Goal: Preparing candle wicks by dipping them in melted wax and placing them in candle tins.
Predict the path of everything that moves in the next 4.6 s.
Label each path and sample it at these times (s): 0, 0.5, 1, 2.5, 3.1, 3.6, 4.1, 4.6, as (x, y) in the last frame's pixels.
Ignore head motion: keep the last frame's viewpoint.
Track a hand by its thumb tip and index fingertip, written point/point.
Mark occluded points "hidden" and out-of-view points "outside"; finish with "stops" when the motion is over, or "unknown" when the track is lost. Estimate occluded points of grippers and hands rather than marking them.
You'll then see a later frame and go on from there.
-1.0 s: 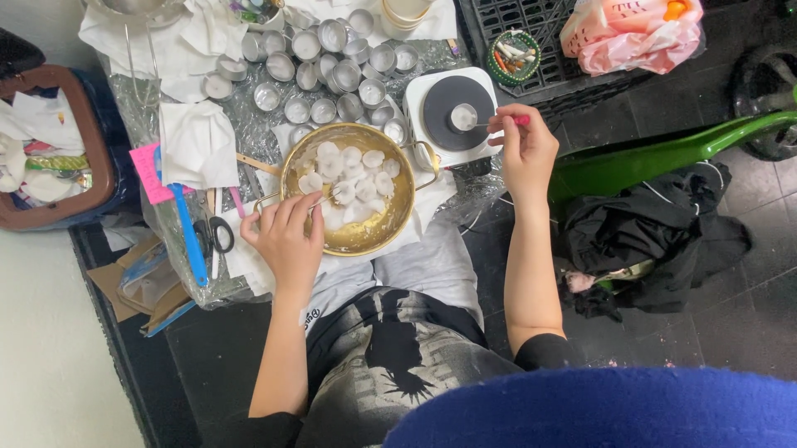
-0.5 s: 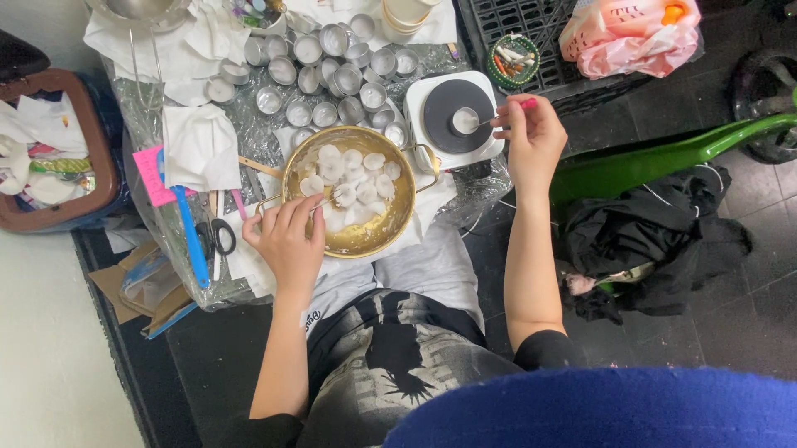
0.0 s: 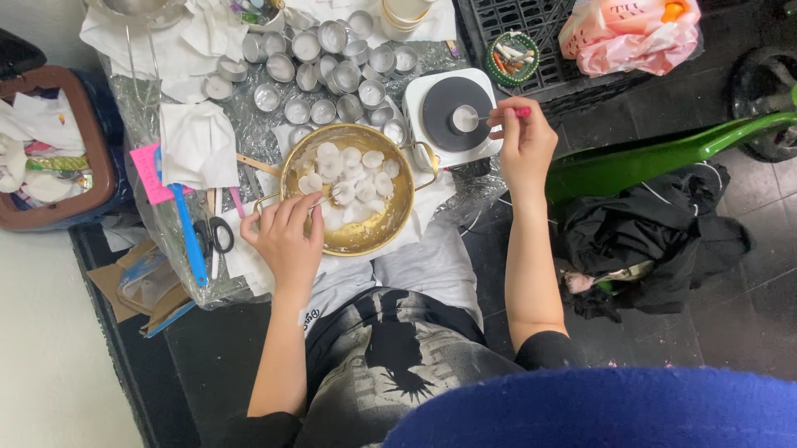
pink-handled metal tool: (501, 116) (495, 115) (495, 113) (487, 107) (488, 98) (481, 100) (486, 101) (517, 103)
metal fork: (327, 198) (327, 198) (326, 198) (328, 199) (327, 198) (426, 142) (427, 134) (428, 126)
left hand: (319, 207)/(318, 198) (318, 207)/(318, 198) (318, 207)/(318, 198) (319, 207)/(319, 198) (318, 207)/(318, 197) (418, 152)/(423, 138) (423, 134)/(431, 116) (409, 134)/(421, 121)
right hand: (509, 108)/(501, 103) (501, 110)/(491, 104) (499, 106)/(489, 105) (489, 105)/(492, 102) (484, 92)/(494, 94) (479, 90)/(491, 93) (483, 91)/(494, 93) (537, 90)/(538, 96)

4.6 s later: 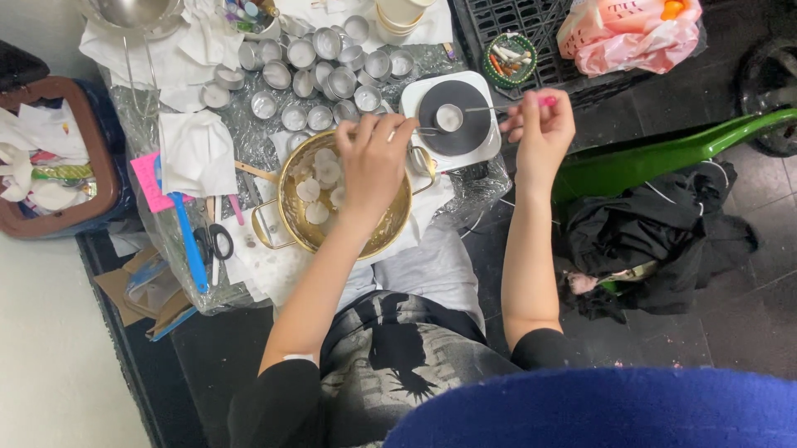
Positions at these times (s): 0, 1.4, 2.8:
pink-handled metal tool: (511, 106) hidden (354, 147)
small aluminum tealight tin: (276, 75) (276, 75) (339, 171)
left hand: (402, 139)/(414, 126) (280, 99)/(269, 96) (339, 186)/(339, 158)
right hand: (530, 92)/(531, 98) (386, 174)/(372, 170) (347, 187)/(344, 172)

